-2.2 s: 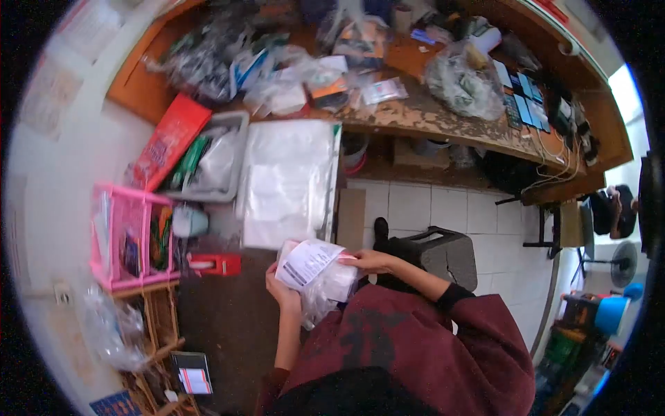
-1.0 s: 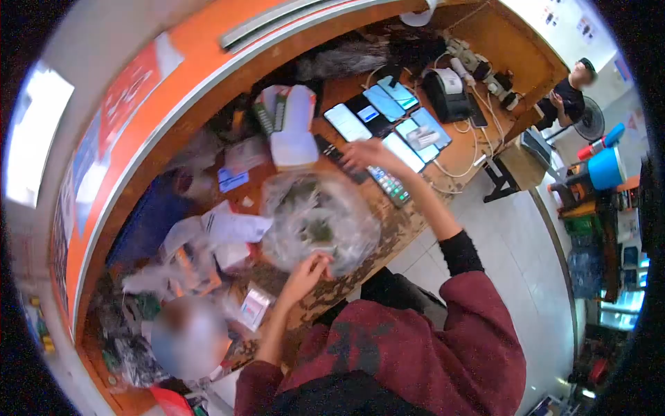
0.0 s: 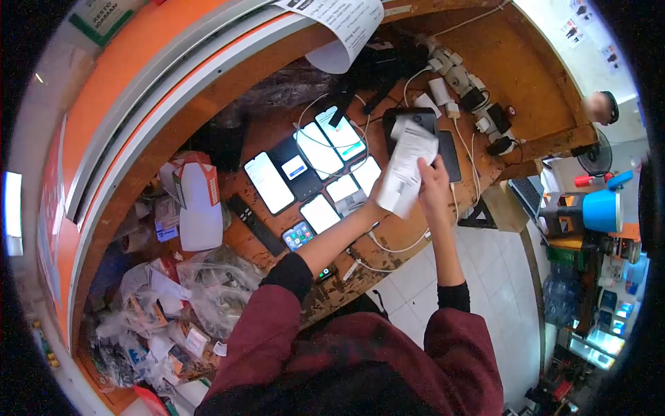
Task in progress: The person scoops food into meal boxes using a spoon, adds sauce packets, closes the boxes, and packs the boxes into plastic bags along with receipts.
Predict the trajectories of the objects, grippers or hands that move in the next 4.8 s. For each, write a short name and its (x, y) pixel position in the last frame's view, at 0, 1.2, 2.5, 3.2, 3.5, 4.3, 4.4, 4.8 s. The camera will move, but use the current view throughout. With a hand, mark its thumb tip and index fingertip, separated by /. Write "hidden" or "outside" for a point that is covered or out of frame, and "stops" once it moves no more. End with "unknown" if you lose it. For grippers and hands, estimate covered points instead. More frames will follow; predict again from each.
long printed receipt with QR code: (405, 172) outside outside outside outside outside outside outside
left hand: (397, 180)/(402, 166) (206, 360)/(213, 353) outside outside outside outside outside outside
right hand: (416, 162)/(419, 152) (281, 287)/(271, 283) outside outside outside outside outside outside

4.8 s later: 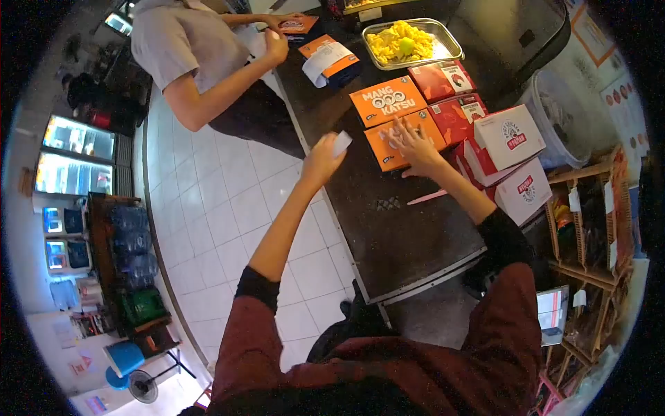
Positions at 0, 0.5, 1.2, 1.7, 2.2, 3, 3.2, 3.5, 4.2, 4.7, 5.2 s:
long printed receipt with QR code: (341, 144) (326, 115) (332, 232) (365, 234) (413, 205) (438, 192) (412, 149) (411, 123) (411, 136) (410, 206) (433, 220)
orange Mang Katsu meal box: (405, 140) (408, 163) (465, 231) (468, 229) (469, 233) stops
orange Mang Katsu meal box: (388, 101) (396, 102) (389, 266) (409, 274) stops
green sauce packets: hidden hidden hidden hidden hidden hidden hidden hidden hidden (590, 122) (599, 142)
left hand: (346, 153)/(336, 139) (389, 126)/(379, 79) (366, 274)/(410, 247) (383, 273)/(421, 257) (408, 270)/(419, 264) (445, 156)/(480, 169) (400, 105)/(449, 130) (397, 82)/(439, 99) (400, 97)/(437, 115) (424, 199)/(429, 196) (448, 212)/(444, 212)
right hand: (407, 175)/(385, 133) (409, 181)/(383, 155) (452, 241)/(478, 216) (491, 233)/(497, 224) (499, 255)/(512, 240) (410, 246)/(405, 241) (482, 191)/(470, 180) (569, 116)/(573, 117) (573, 125)/(578, 120) (595, 127)/(601, 127) (598, 142)/(605, 136)

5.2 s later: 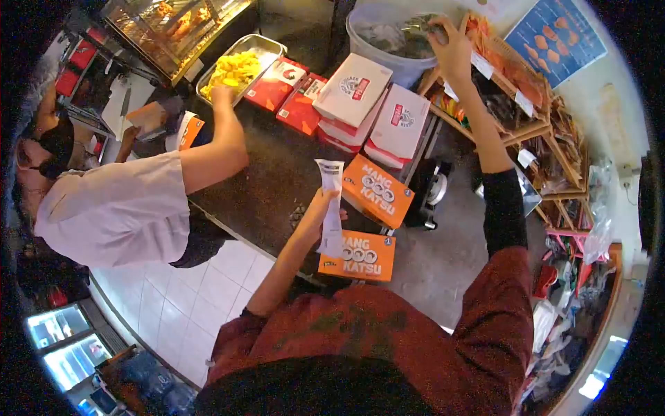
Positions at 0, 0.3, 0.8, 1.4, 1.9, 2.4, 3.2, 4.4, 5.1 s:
long printed receipt with QR code: (330, 206) (332, 193) (333, 175) (323, 179) (330, 180) (356, 207) (342, 220) (418, 214) (370, 199)
orange Mang Katsu meal box: (357, 255) (357, 255) (357, 255) (357, 255) (357, 255) (357, 255) (360, 244) (456, 279) (456, 279)
green sauce packets: (432, 30) (427, 17) (397, 179) (385, 253) (390, 235) (383, 206) hidden hidden (403, 209)
dark brown sauce packets: hidden hidden hidden hidden hidden hidden hidden (554, 170) (406, 260)
left hand: (336, 192)/(336, 192) (337, 180)/(342, 177) (336, 159)/(347, 159) (326, 157)/(352, 154) (333, 160)/(354, 155) (354, 234)/(355, 213) (344, 248)/(343, 210) (429, 229)/(423, 221) (389, 191)/(382, 186)
right hand: (431, 31)/(434, 20) (426, 22)/(430, 10) (393, 181)/(400, 167) (401, 224)/(406, 215) (385, 245)/(397, 237) (385, 223)/(392, 211) (433, 287)/(432, 272) (561, 179)/(562, 179) (418, 255)/(422, 249)

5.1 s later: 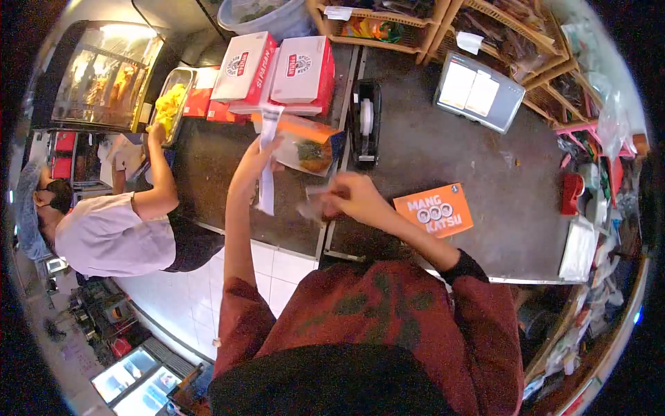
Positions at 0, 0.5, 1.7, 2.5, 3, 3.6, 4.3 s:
long printed receipt with QR code: (267, 156) (281, 166) (346, 256) (415, 276) (475, 263) (511, 222) (502, 222)
dark brown sauce packets: (316, 205) (384, 220) hidden hidden hidden hidden hidden
left hand: (279, 140)/(280, 139) (298, 161)/(299, 152) (348, 259)/(341, 250) (403, 286)/(401, 276) (462, 271)/(459, 263) (503, 228)/(501, 202) (492, 237)/(503, 217)
right hand: (329, 195)/(335, 188) (378, 241)/(383, 235) (455, 127)/(458, 118) (463, 131)/(463, 123) (464, 130)/(464, 122) (476, 133)/(474, 121) (475, 136)/(472, 126)

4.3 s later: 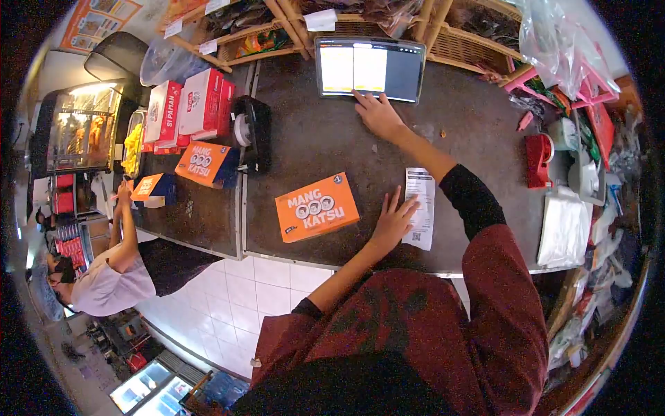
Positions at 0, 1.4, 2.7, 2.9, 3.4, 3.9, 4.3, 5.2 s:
orange Mang Katsu meal box: (317, 207) (310, 206) (316, 204) (319, 207) (356, 221) (353, 222) (352, 220) (362, 202)
left hand: (411, 227)/(419, 202) (262, 216)/(262, 204) (311, 237)/(317, 210) (312, 238)/(321, 215) (351, 248)/(358, 230) (350, 248)/(360, 230) (350, 248)/(359, 231) (369, 235)/(375, 219)
right hand: (366, 116)/(359, 106) (337, 185)/(331, 171) (341, 227)/(320, 205) (341, 228)/(326, 204) (349, 115)/(349, 102) (546, 171)/(549, 172) (560, 189)/(556, 186) (383, 224)/(401, 209)

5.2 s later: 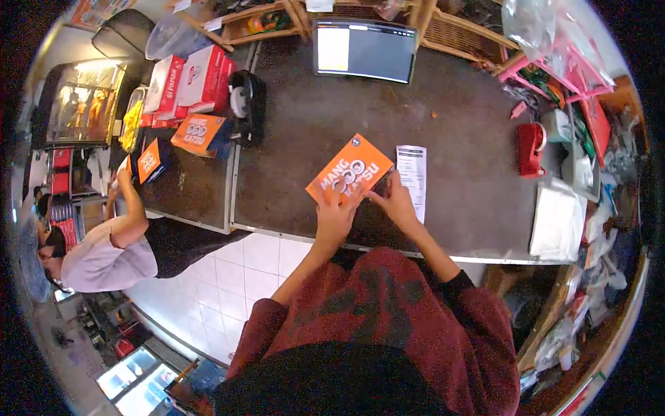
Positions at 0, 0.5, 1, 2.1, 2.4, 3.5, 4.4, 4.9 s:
orange Mang Katsu meal box: (201, 133) (202, 133) (217, 161) (341, 193) (341, 191) (347, 183) hidden hidden
orange Mang Katsu meal box: (349, 173) (349, 179) (461, 180) stops
left hand: (355, 203)/(360, 185) (183, 125)/(176, 121) (200, 164)/(196, 163) (299, 195)/(291, 189) (295, 194)/(292, 191) (350, 213)/(358, 185) unknown
right hand: (368, 192)/(387, 179) (358, 194)/(317, 172) (442, 181)/(462, 145) (373, 174)/(379, 170) (372, 169)/(381, 181) (541, 158)/(542, 162) unknown

